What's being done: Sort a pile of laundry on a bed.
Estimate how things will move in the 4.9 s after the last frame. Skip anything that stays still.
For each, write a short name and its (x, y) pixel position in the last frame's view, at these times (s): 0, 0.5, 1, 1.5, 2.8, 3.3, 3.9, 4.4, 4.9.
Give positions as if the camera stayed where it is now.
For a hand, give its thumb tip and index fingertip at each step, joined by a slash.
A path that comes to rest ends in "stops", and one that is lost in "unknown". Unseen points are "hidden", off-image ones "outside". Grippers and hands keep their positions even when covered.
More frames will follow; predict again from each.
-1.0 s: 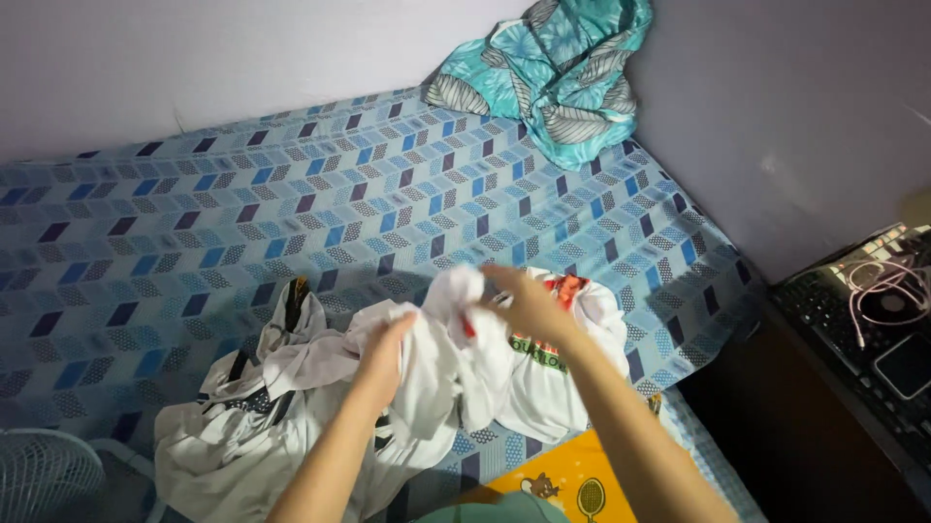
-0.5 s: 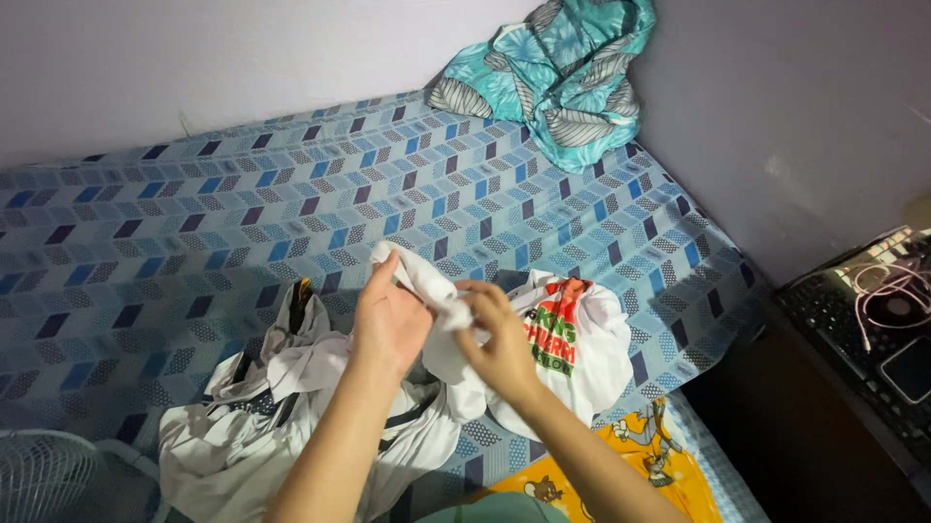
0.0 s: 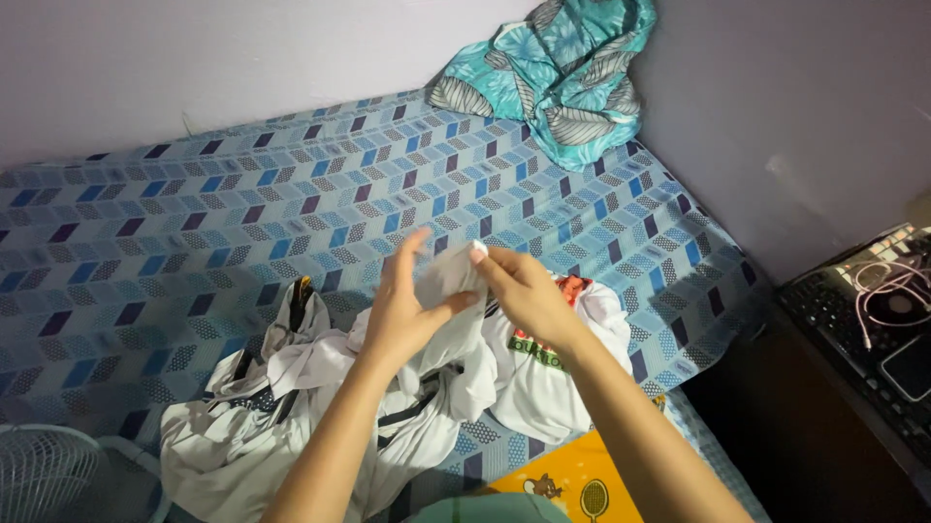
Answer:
white T-shirt with red, green and black print: (458, 320) (488, 334) (457, 345) (463, 324) (461, 341) (450, 347) (456, 354) (485, 326) (448, 339)
left hand: (474, 296)/(423, 235) (442, 273)/(446, 250) (435, 302)/(427, 293) (423, 301)/(417, 289) (420, 335)/(452, 311) (443, 319)/(457, 319) (453, 400)/(425, 392) (437, 339)/(433, 346) (486, 314)/(484, 238)
right hand: (476, 254)/(469, 276) (483, 316)/(505, 269) (484, 323)/(507, 287) (486, 293)/(512, 273) (520, 295)/(506, 279) (467, 323)/(480, 325) (496, 277)/(500, 296) (588, 198)/(577, 188) (482, 324)/(470, 324)

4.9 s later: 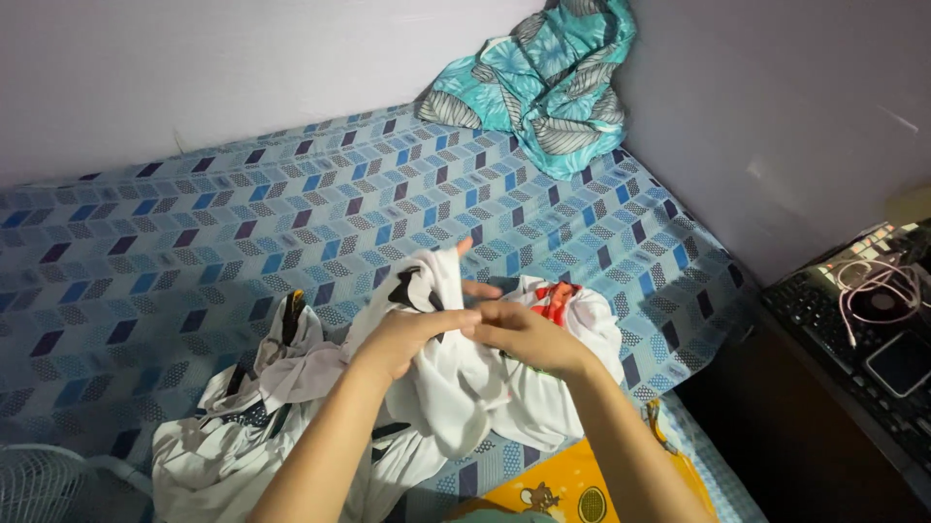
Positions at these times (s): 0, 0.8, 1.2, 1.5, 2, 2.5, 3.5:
white T-shirt with red, green and black print: (436, 346) (432, 357) (544, 292) (550, 334) (553, 342) stops
left hand: (473, 320)/(471, 245) (438, 356)/(421, 331) (459, 296)/(439, 279) (517, 373)/(518, 342) (467, 335)/(443, 287) (450, 330)/(428, 283) (451, 333)/(424, 291)
right hand: (471, 331)/(460, 331) (492, 319)/(482, 314) (683, 218)/(658, 208) (614, 288)/(617, 276) (488, 346)/(509, 306) (478, 331)/(499, 290) (476, 332)/(497, 292)

